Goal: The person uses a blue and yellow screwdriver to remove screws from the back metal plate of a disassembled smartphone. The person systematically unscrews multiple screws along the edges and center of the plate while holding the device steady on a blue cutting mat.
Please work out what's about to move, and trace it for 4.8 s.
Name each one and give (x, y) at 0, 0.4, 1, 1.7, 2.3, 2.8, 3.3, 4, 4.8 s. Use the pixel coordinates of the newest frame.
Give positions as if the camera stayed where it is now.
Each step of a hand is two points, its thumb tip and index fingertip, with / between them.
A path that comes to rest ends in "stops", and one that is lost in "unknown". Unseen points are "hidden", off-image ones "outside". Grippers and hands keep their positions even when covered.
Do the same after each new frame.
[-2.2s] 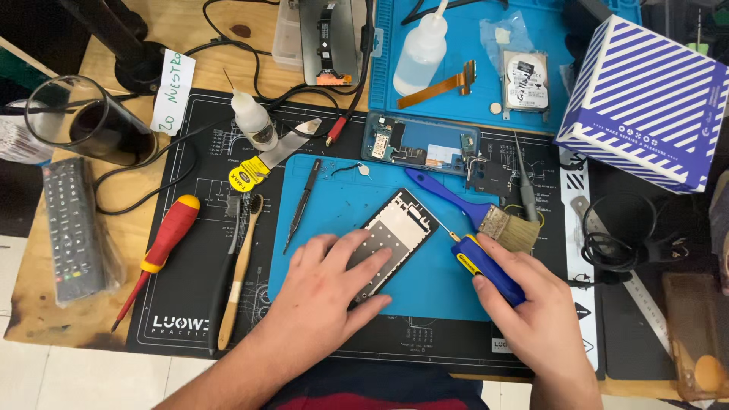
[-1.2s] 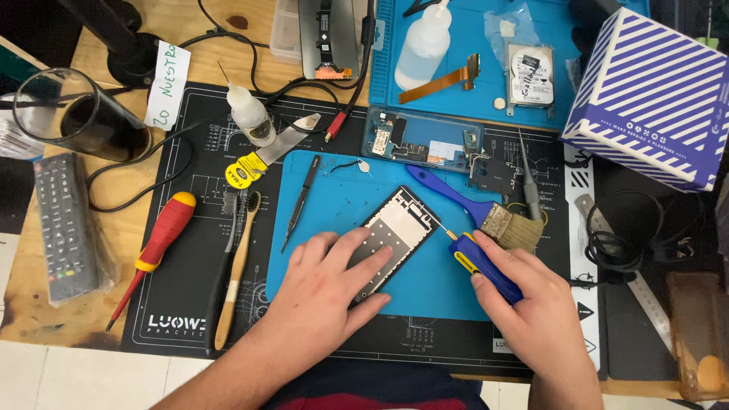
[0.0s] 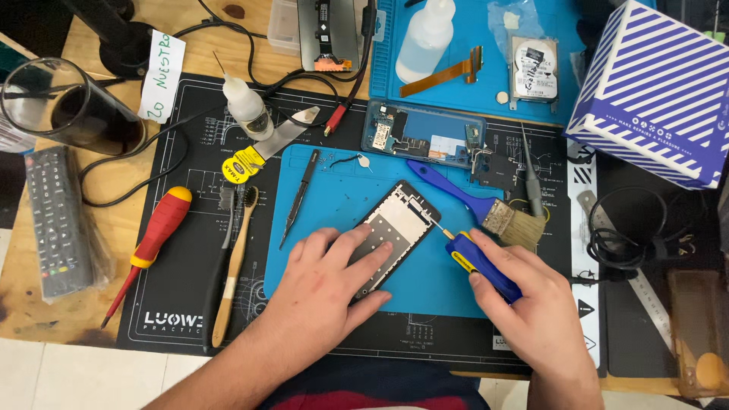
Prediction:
blue and yellow screwdriver: (478, 263) (479, 262) (480, 261) (479, 261) (479, 261) (476, 263) (477, 262) (470, 270) (467, 275)
right hand: (475, 277)/(472, 234) (476, 276)/(474, 233) (477, 275)/(473, 232) (473, 278)/(471, 234) (474, 278)/(471, 234) (473, 277)/(470, 234) (473, 278)/(471, 234) (467, 287)/(461, 243) (464, 292)/(456, 246)

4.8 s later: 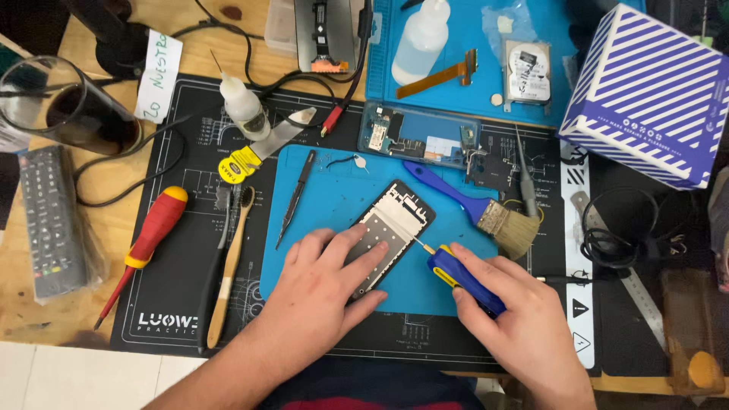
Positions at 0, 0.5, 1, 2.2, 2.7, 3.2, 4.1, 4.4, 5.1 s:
blue and yellow screwdriver: (461, 276) (462, 276) (462, 273) (482, 260) (493, 254) (498, 252) (473, 272) (486, 277) (464, 275)
phone frame with metal plate: (377, 240) (376, 241) (377, 240) (376, 241) (377, 234) (373, 226) (373, 232) stops
left hand: (383, 298)/(382, 249) (383, 298)/(383, 249) (383, 298)/(382, 249) (382, 295)/(382, 249) (367, 280)/(366, 244) (358, 272)/(360, 246) (362, 270)/(349, 224) (358, 273)/(349, 226) (353, 279)/(323, 215)
right hand: (459, 292)/(451, 246) (459, 293)/(451, 247) (460, 291)/(453, 246) (479, 279)/(477, 232) (491, 270)/(496, 228) (496, 270)/(507, 225) (474, 293)/(467, 243) (497, 298)/(489, 251) (468, 292)/(456, 245)

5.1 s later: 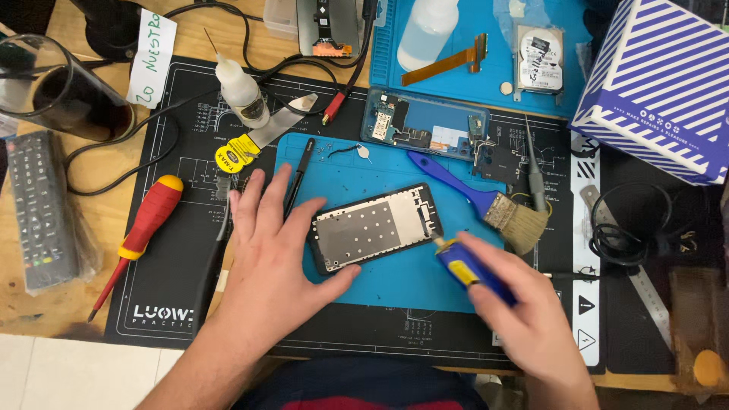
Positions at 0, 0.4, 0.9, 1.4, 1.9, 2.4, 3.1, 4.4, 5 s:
blue and yellow screwdriver: (469, 269) (490, 282) (459, 305) (472, 281) (463, 279) (468, 277) (437, 283) (456, 273) (480, 271)
left hand: (354, 271)/(324, 206) (375, 269)/(356, 216) (370, 260)/(360, 197) (282, 301)/(209, 150) (342, 271)/(326, 203) (353, 282)/(332, 214) (353, 281)/(334, 215) (348, 280)/(332, 214) (361, 292)/(383, 263)
right hand: (473, 286)/(462, 239) (514, 290)/(478, 239) (468, 315)/(436, 272) (485, 295)/(462, 248) (470, 294)/(453, 245) (473, 289)/(456, 238) (441, 292)/(424, 240) (457, 286)/(444, 234) (482, 288)/(462, 238)

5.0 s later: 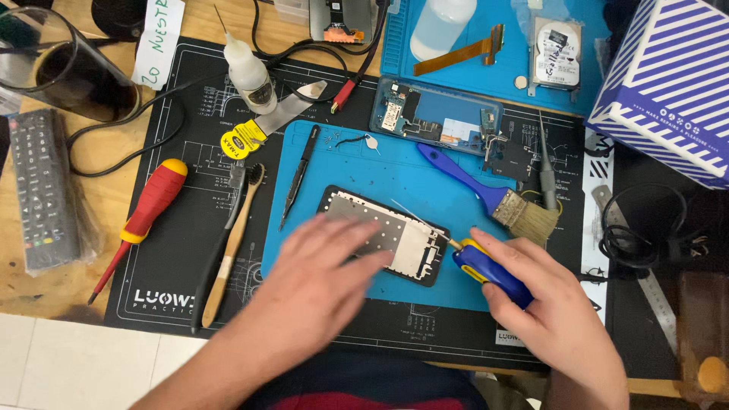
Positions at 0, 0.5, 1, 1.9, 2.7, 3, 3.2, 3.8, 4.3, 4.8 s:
blue and yellow screwdriver: (487, 269) (495, 272) (497, 271) (494, 273) (492, 270) (491, 270) (492, 270) (493, 282) (466, 300) (461, 299)
phone frame with metal plate: (380, 235) (379, 235) (379, 236) (378, 236) (377, 236) (376, 236) (376, 235) (379, 239) (384, 257) (382, 256)
left hand: (366, 286)/(389, 257) (397, 311)/(408, 256) (397, 312)/(406, 257) (397, 310)/(406, 257) (396, 311)/(405, 257) (396, 309)/(405, 257) (396, 310)/(405, 257) (387, 290)/(360, 203) (368, 330)/(369, 266) (370, 331)/(370, 266)
right hand: (488, 287)/(471, 235) (496, 288)/(478, 242) (498, 287)/(480, 243) (496, 287)/(476, 242) (494, 285)/(474, 242) (494, 286)/(472, 241) (495, 286)/(473, 241) (491, 301)/(480, 248) (465, 317)/(452, 261) (460, 315)/(447, 261)

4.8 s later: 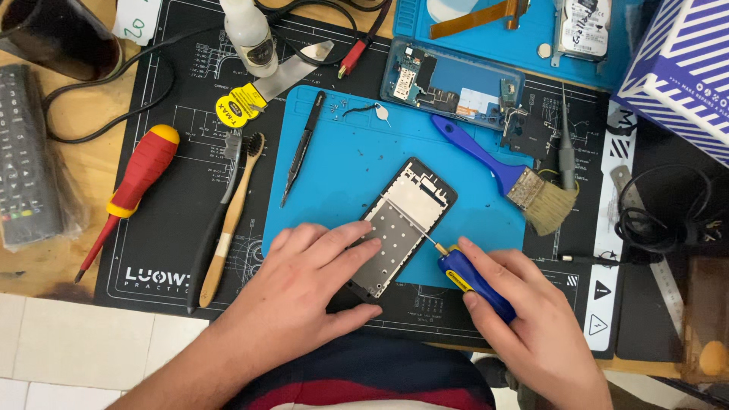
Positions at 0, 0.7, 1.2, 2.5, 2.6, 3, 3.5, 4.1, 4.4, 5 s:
right hand: (470, 297)/(458, 241) (468, 296)/(459, 241) (470, 298)/(459, 244) (471, 296)/(460, 242) (471, 295)/(461, 241) (472, 295)/(459, 241) (471, 298)/(458, 244) (465, 308)/(447, 256) (465, 302)/(452, 249) (471, 304)/(457, 251)

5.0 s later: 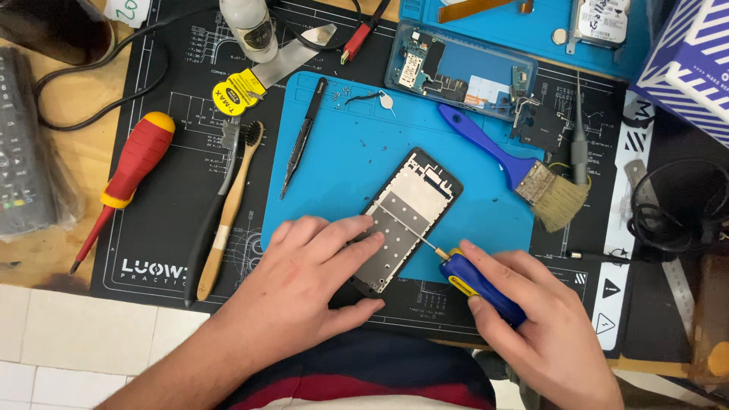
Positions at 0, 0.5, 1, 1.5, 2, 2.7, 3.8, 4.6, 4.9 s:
right hand: (475, 300)/(461, 246) (471, 302)/(456, 248) (470, 302)/(454, 250) (470, 302)/(456, 250) (469, 301)/(452, 250) (466, 308)/(447, 255) stops

